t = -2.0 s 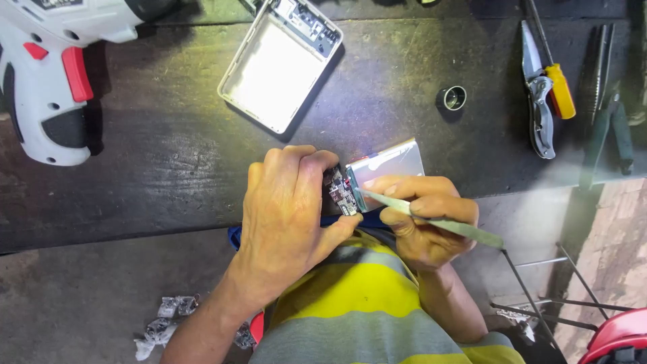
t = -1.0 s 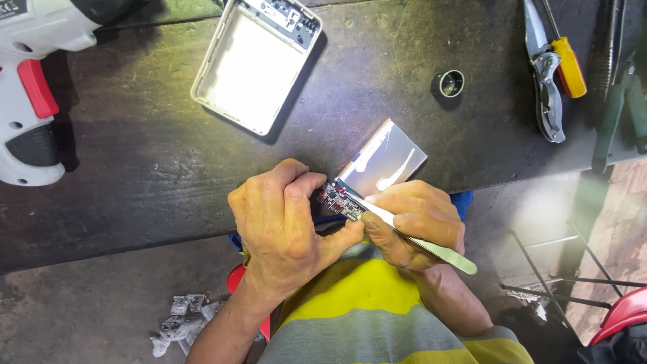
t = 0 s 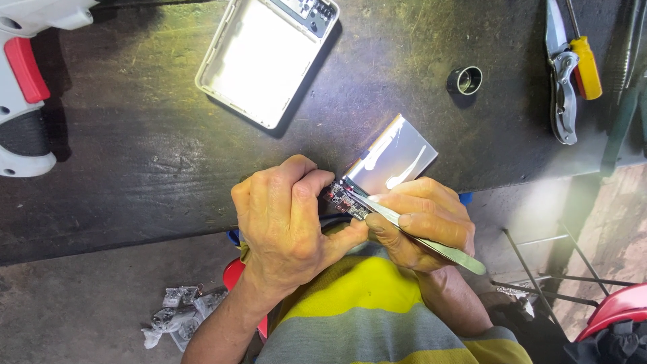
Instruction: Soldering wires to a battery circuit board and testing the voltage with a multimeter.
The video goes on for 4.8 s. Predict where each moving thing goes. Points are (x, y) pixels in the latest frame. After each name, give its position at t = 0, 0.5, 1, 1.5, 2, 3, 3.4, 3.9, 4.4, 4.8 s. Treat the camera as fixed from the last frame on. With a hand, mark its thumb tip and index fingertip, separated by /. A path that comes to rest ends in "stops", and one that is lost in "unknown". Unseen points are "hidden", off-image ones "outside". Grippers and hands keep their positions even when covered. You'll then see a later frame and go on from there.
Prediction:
right hand: (373, 217)/(387, 226) (375, 217)/(408, 218) (376, 212)/(413, 215) (376, 207)/(412, 214) (377, 211)/(413, 214) (375, 213)/(409, 221) (376, 213)/(408, 223) (377, 215)/(406, 221) (377, 214)/(412, 215) (377, 216)/(409, 222)

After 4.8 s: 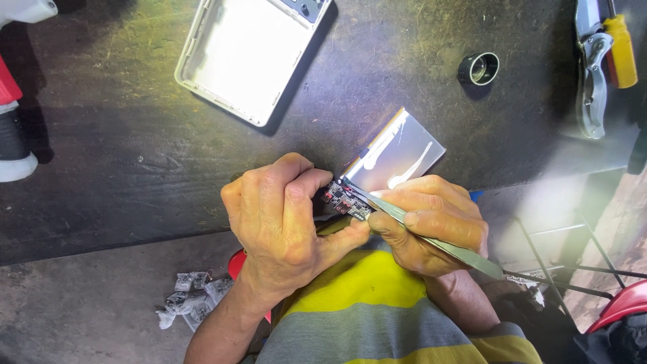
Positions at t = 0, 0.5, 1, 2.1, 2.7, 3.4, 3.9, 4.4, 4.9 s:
left hand: (359, 199)/(321, 180) (367, 203)/(322, 179) (364, 198)/(319, 181) (370, 205)/(320, 179) (364, 200)/(320, 178) (368, 206)/(320, 181) (375, 201)/(320, 180) (370, 205)/(320, 182) (367, 198)/(322, 181)
right hand: (377, 221)/(412, 227) (380, 229)/(421, 224) (389, 238)/(393, 228) (382, 232)/(388, 225) (376, 229)/(389, 225) (370, 222)/(399, 231) (373, 223)/(405, 235) stops

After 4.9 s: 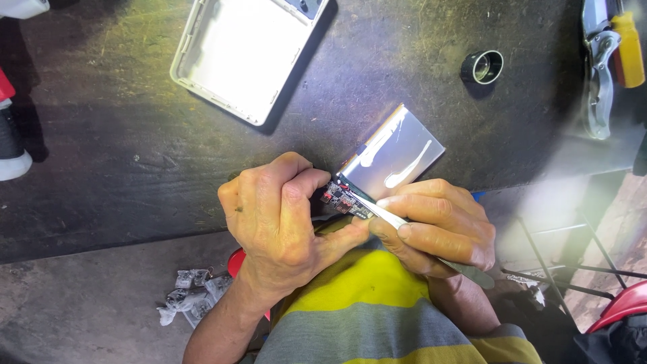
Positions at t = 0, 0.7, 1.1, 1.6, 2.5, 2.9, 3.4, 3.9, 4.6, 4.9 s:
right hand: (371, 220)/(403, 237) (373, 223)/(406, 237) (372, 220)/(403, 239) (374, 220)/(403, 233) (375, 217)/(400, 235) (375, 222)/(405, 236) (372, 220)/(403, 237) (372, 223)/(402, 234) (374, 222)/(404, 237) (377, 232)/(406, 234)

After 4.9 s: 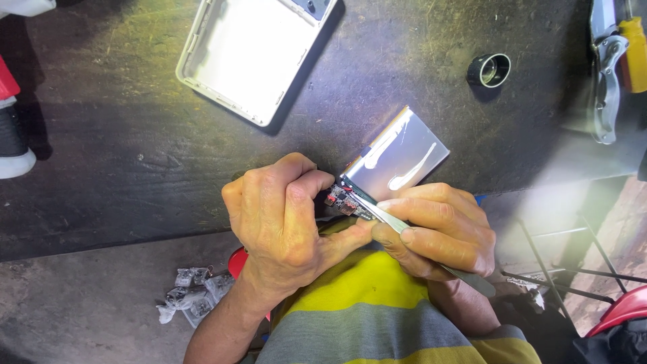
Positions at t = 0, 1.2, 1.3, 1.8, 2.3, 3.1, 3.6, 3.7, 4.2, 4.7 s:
flat battery with attached circuit board: (390, 163) (368, 188) (370, 188) (383, 200) (394, 210) (368, 146) (362, 141) (362, 141) (369, 140) (368, 140)
metal tweezers: (421, 242) (421, 158) (424, 159) (435, 167) (450, 180) (426, 83) (443, 112) (448, 117) (471, 114) (483, 110)
left hand: (375, 209)/(321, 180) (368, 212)/(321, 179) (367, 217)/(323, 176) (366, 236)/(348, 206) (361, 255)/(357, 218) (327, 206)/(304, 127) (320, 202)/(319, 117) (318, 200)/(317, 118) (321, 203)/(308, 128) (321, 202)/(305, 130)
right hand: (380, 235)/(410, 239) (393, 211)/(398, 196) (394, 209)/(404, 196) (417, 246)/(412, 201) (436, 233)/(422, 214) (405, 143)/(402, 125) (408, 155)/(397, 147) (402, 154)/(404, 150) (402, 136)/(416, 141) (402, 145)/(427, 134)

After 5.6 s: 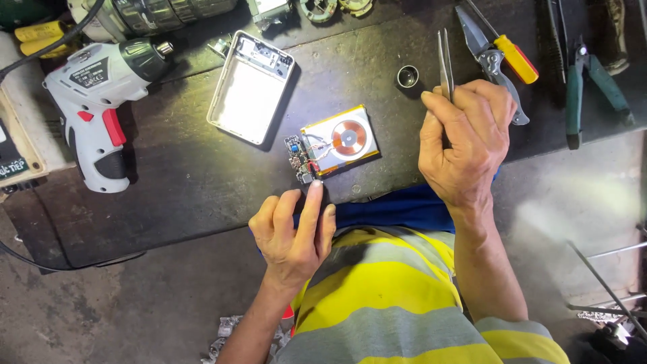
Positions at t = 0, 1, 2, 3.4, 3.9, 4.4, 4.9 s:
metal tweezers: (446, 81) (451, 74) (452, 94) stops
left hand: (329, 208)/(318, 186) (399, 236)/(367, 225) (297, 126)/(306, 127) (309, 193)/(280, 150) (307, 193)/(276, 157) stops
right hand: (438, 94)/(424, 97) (439, 98)/(431, 98) (339, 152)/(328, 114) (327, 172)/(331, 168) (325, 175)/(327, 163) (326, 170)/(323, 175) (334, 174)/(320, 176)

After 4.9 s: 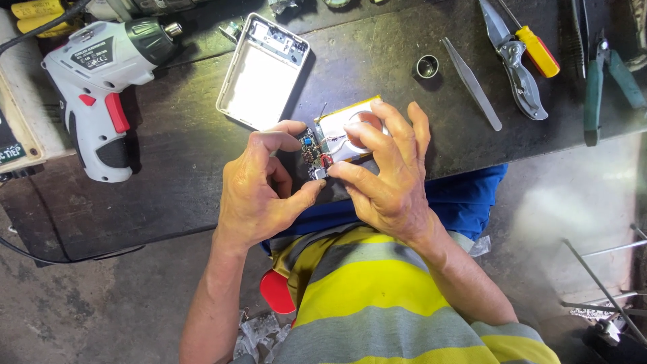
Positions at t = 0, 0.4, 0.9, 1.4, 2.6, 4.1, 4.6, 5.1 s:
flat battery with attached circuit board: (340, 135) (341, 134) (346, 135) (344, 140) (375, 133) stops
metal tweezers: (472, 84) (472, 84) (472, 84) (472, 84) (472, 84) (470, 94) (380, 123) (276, 156)
corded soldering iron: hidden hidden hidden hidden hidden outside (631, 232) (449, 206)
left hand: (318, 184)/(291, 153) (316, 184)/(289, 152) (314, 182)/(295, 155) (318, 185)/(298, 127) (315, 204)/(276, 150) (450, 103)/(468, 109) (361, 129)/(353, 73) (299, 165)/(301, 152)
right hand: (348, 167)/(335, 169) (344, 171)/(334, 167) (355, 169)/(353, 158) (367, 151)/(347, 111) outside (619, 246)/outside (549, 263)/(583, 265) (466, 225)/(462, 204)

